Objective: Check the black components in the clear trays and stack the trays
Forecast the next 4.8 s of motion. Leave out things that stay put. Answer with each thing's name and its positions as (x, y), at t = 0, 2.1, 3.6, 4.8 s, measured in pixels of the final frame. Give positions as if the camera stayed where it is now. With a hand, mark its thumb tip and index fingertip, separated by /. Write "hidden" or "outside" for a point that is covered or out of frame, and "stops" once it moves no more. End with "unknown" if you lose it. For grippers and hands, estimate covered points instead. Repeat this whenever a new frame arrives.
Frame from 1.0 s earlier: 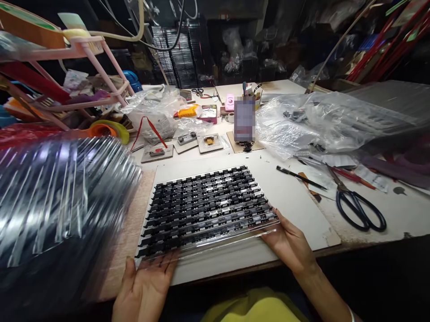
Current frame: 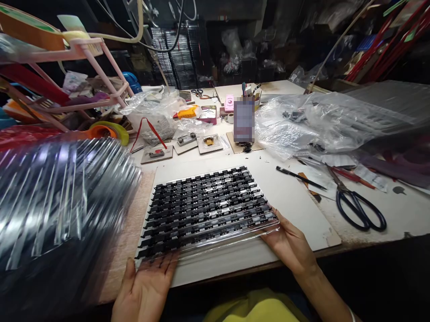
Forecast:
left hand: (132, 260)/(147, 232) (132, 263)/(141, 255) (140, 255)/(144, 231) (115, 260)/(131, 240)
right hand: (275, 209)/(267, 200) (279, 218)/(267, 207) (284, 210)/(271, 221) (269, 247)/(268, 259)

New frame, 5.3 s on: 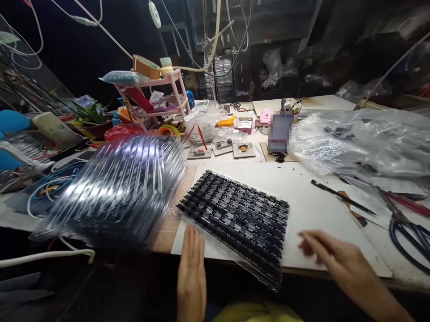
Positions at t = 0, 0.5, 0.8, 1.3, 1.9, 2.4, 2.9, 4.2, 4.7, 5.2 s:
clear ribbed plastic tray: (235, 219) (239, 224) (243, 216) (244, 220) (244, 209) (245, 206) (246, 203) (247, 207) (245, 213) (246, 220)
rows of black components: (235, 217) (239, 222) (243, 214) (244, 218) (244, 207) (245, 205) (246, 201) (247, 205) (245, 211) (246, 216)
left hand: (192, 245)/(188, 228) (203, 211)/(195, 198) (243, 182)/(242, 174) (178, 216)/(179, 206) (195, 208)/(193, 199) (195, 196)/(194, 188) (186, 200)/(181, 187) (200, 197)/(193, 186) (184, 236)/(183, 221) (140, 210)/(153, 193)
right hand: (301, 236)/(296, 242) (281, 244)/(268, 242) (220, 294)/(209, 258) (321, 229)/(313, 217) (305, 208)/(301, 198) (296, 194)/(289, 186) (309, 193)/(300, 184) (297, 196)/(292, 184) unknown

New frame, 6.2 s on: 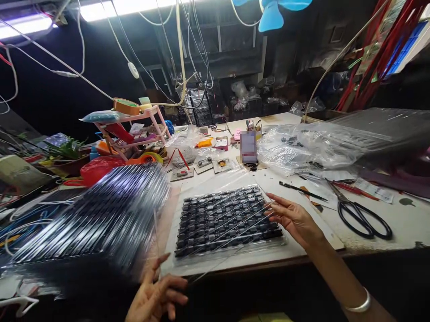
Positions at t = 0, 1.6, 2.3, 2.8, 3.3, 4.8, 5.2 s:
clear ribbed plastic tray: (212, 228) (168, 144) (231, 217) (226, 217) stops
left hand: (171, 281)/(168, 255) (171, 208)/(178, 195) (173, 239)/(176, 232) (181, 211)/(183, 205) unknown
right hand: (273, 204)/(266, 194) (240, 213)/(237, 197) (266, 205)/(269, 201) (264, 197)/(263, 190) (266, 191)/(262, 185) (249, 204)/(245, 190) (246, 207)/(242, 193)

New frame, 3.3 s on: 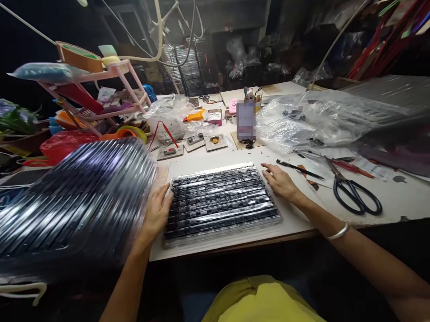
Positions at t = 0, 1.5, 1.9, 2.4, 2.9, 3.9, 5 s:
clear ribbed plastic tray: (219, 206) (219, 206) (219, 206) (219, 206) (219, 206) (225, 227) (223, 206)
clear ribbed plastic tray: (218, 199) (220, 199) (221, 198) (221, 197) (221, 200) (227, 216) (224, 211)
rows of black components: (219, 202) (219, 202) (219, 202) (219, 202) (219, 202) (225, 221) (224, 208)
right hand: (263, 171)/(259, 164) (244, 185)/(240, 170) (240, 187)/(237, 172) (242, 186)/(240, 169) (240, 188)/(236, 173) (287, 214)/(271, 199) (258, 179)/(263, 184)

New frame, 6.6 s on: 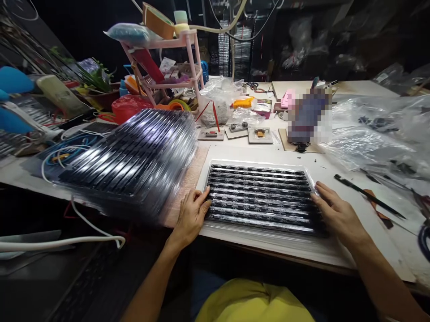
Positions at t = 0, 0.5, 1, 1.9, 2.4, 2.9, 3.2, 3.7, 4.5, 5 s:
clear ribbed plastic tray: (259, 196) (266, 190) (327, 147) (333, 132) (329, 123) (320, 121) (322, 124) (321, 140) (262, 138) (262, 185)
left hand: (208, 202)/(209, 187) (196, 196)/(201, 182) (197, 193)/(201, 188) (252, 182)/(251, 186) (264, 181)/(262, 186) (275, 180)/(276, 185) (260, 166)/(261, 166) (197, 198)/(198, 196) (193, 167)/(198, 158) (193, 198)/(197, 191)
right hand: (312, 193)/(311, 184) (329, 193)/(326, 169) (364, 188)/(358, 182) (366, 188)/(372, 190) (372, 186)/(366, 187) (369, 186)/(372, 185) (368, 190)/(370, 181) (369, 190)/(362, 179) (355, 175)/(331, 157) (334, 219)/(327, 188)

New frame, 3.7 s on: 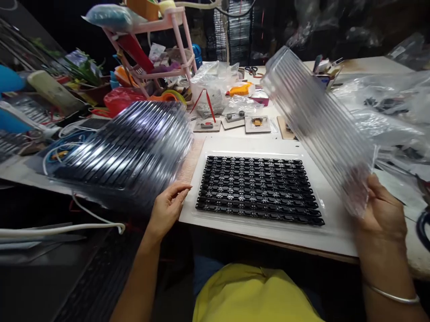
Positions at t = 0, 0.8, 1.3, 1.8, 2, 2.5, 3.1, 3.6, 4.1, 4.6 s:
clear ribbed plastic tray: (319, 127) (250, 128) (253, 176) (255, 188) (250, 186) (246, 183) (261, 221) (270, 225) (251, 199) (250, 198)
clear ribbed plastic tray: (257, 189) (257, 189) (257, 189) (257, 189) (257, 189) (257, 189) (261, 228) (272, 221) (251, 193) (250, 192)
rows of black components: (257, 187) (257, 187) (257, 187) (257, 187) (257, 187) (257, 187) (261, 223) (271, 222) (251, 195) (250, 195)
left hand: (189, 191)/(191, 189) (182, 161)/(186, 151) (184, 191)/(189, 184) (191, 196)/(192, 184) (221, 187)/(214, 167) (231, 193)/(224, 169) (188, 223)/(206, 207) (190, 207)/(198, 194) (199, 171)/(197, 181) (239, 187)/(228, 161)
right hand: (366, 178)/(359, 167) (348, 162)/(325, 145) (326, 208)/(321, 177) (326, 201)/(327, 190) (287, 194)/(286, 167) (264, 182)/(267, 160) (347, 231)/(322, 208) (361, 228)/(342, 204) (295, 171)/(306, 185) (255, 188)/(250, 166)

